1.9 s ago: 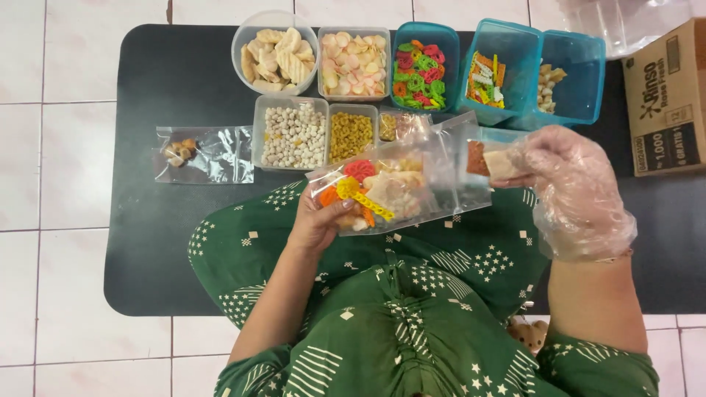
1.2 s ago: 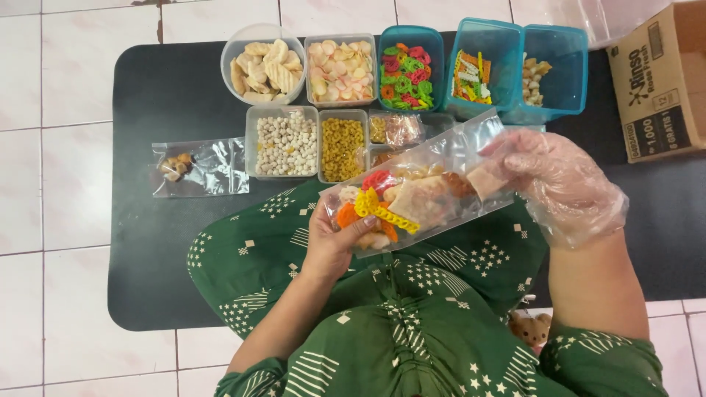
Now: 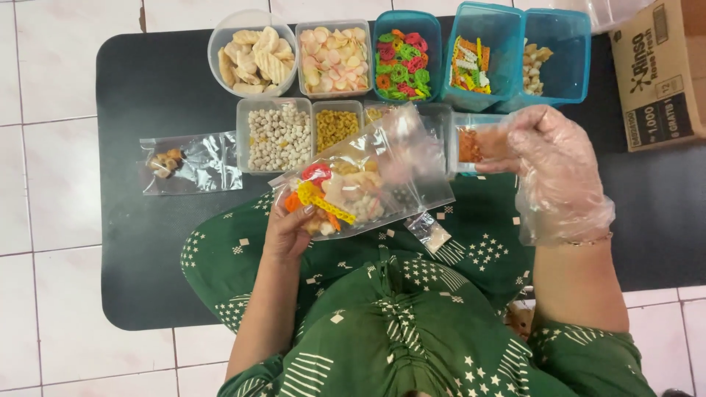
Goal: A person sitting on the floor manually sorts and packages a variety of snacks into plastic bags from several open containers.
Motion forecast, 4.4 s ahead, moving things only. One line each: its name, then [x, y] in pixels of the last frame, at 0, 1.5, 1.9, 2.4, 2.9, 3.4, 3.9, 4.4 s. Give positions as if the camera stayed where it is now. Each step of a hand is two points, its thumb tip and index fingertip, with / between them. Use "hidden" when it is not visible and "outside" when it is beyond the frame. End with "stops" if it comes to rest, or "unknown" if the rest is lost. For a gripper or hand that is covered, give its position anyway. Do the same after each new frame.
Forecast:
clear zip bag of mixed colorful snacks: [362, 179] [380, 195] [381, 195] [374, 176] [334, 171] [339, 171] [368, 159] [409, 166]
small red seasoning sachet: [471, 144] [410, 209] [408, 211] [383, 202] [340, 204] [343, 204] [389, 181] [434, 176]
small white powder sachet: [429, 232] [429, 232] [429, 232] [429, 232] [419, 225] [402, 166] hidden hidden
left hand: [311, 212]/[307, 182] [343, 207]/[333, 185] [346, 206]/[333, 187] [320, 202]/[314, 179] [283, 203]/[283, 175] [285, 204]/[284, 177] [330, 196]/[322, 170] [362, 218]/[362, 184]
right hand: [515, 139]/[516, 136] [436, 205]/[414, 194] [440, 205]/[414, 200] [492, 167]/[479, 142] [421, 237]/[439, 218] [424, 173]/[428, 169] [421, 229]/[408, 149] [452, 152]/[453, 143]

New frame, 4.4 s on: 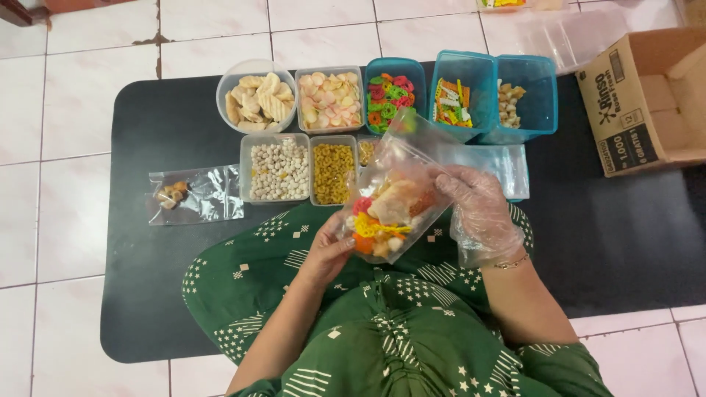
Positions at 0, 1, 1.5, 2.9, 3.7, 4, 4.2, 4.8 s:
clear zip bag of mixed colorful snacks: [397, 193] [406, 233] [408, 232] [417, 242] [411, 238] [410, 236] [410, 237] [416, 234]
small red seasoning sachet: [420, 202] [424, 227] [428, 228] [436, 238] [429, 236] [430, 234] [430, 234] [437, 227]
left hand: [355, 242]/[355, 211] [393, 204]/[395, 202] [398, 196]/[395, 193] [405, 201]/[403, 199] [402, 200]/[400, 199] [398, 197]/[400, 198] [397, 196]/[402, 198] [398, 194]/[399, 203]
right hand: [434, 179]/[435, 171] [422, 190]/[427, 192] [427, 193]/[432, 195] [423, 198]/[428, 199] [428, 197]/[434, 199] [435, 199]/[448, 205] [438, 202]/[447, 202] [419, 196]/[433, 200]

